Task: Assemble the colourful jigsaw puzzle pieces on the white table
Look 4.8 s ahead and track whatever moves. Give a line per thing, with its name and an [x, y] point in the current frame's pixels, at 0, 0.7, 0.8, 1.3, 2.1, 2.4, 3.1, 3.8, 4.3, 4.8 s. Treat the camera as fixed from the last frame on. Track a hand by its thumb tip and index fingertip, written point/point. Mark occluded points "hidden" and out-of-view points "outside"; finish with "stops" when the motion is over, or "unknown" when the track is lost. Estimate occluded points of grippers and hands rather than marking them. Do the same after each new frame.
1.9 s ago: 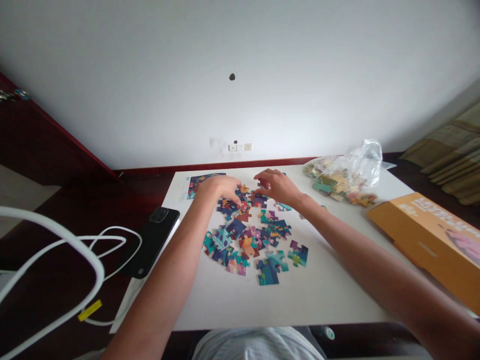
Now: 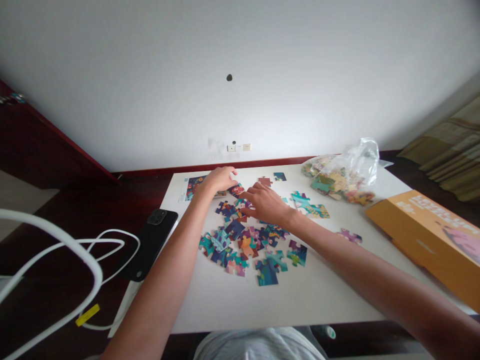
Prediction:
light teal puzzle piece: [289, 203] [289, 203] [285, 204] [282, 203] [277, 202] [291, 208] [292, 211] [273, 199] [278, 196] [289, 200]
left hand: [236, 184]/[238, 176] [272, 202]/[276, 201] [278, 208]/[279, 204] [274, 203]/[274, 199] [277, 206]/[279, 200] [293, 218]/[297, 205] [299, 219]/[297, 212] [275, 205]/[279, 194] [277, 200]/[285, 193] [289, 202]/[296, 200]
right hand: [242, 210]/[241, 199] [302, 192]/[285, 191] [301, 197]/[285, 195] [292, 209]/[280, 207] [306, 191]/[301, 191] [304, 190]/[298, 191] [301, 195]/[295, 195] stops

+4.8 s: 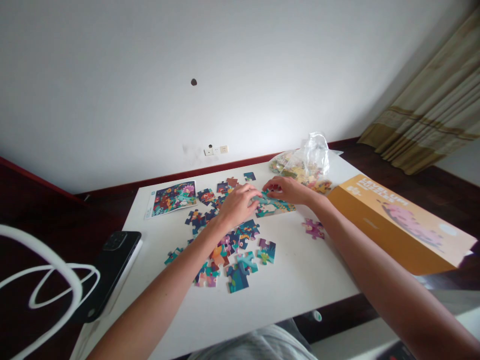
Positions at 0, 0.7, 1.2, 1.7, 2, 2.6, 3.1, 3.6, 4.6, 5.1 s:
left hand: [256, 201]/[263, 198] [245, 200]/[258, 202] [248, 203]/[263, 202] [248, 204]/[263, 204] [241, 195]/[253, 195] [212, 194]/[218, 187] [200, 196]/[206, 185] [210, 200]/[216, 190] [205, 190]/[207, 178] [212, 190]/[213, 180]

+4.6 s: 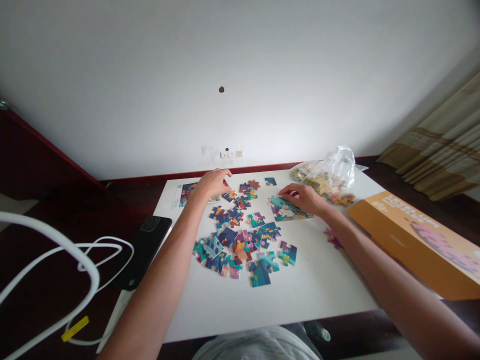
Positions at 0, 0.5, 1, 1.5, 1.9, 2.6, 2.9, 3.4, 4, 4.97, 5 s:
orange puzzle piece: [241, 249] [241, 249] [241, 249] [247, 242] [246, 213] [234, 209] [234, 209] hidden hidden hidden hidden
teal green patterned puzzle piece: [200, 250] [200, 250] [200, 250] [200, 250] [200, 250] [197, 254] [196, 256] [218, 211] [273, 193] [282, 197] [283, 197]
teal and pink puzzle piece: [257, 220] [257, 220] [257, 220] [257, 220] [257, 220] [257, 220] [257, 220] [257, 220] [257, 220] [262, 204] [263, 204]
left hand: [230, 189]/[231, 178] [236, 189]/[237, 180] [232, 188]/[234, 182] [230, 186]/[233, 180] [227, 182]/[229, 178] [230, 182]/[232, 177] [230, 182]/[232, 177] [235, 170]/[239, 164] [256, 213]/[265, 212] [260, 206]/[269, 202] [260, 207]/[270, 203]
right hand: [284, 195]/[280, 196] [285, 195]/[281, 195] [282, 195]/[278, 194] [244, 254]/[232, 239] [239, 216]/[229, 214] [200, 264]/[191, 250] [198, 266]/[184, 255] [219, 205]/[216, 201] [276, 190]/[268, 187] [278, 198]/[276, 194] [278, 199]/[276, 194]

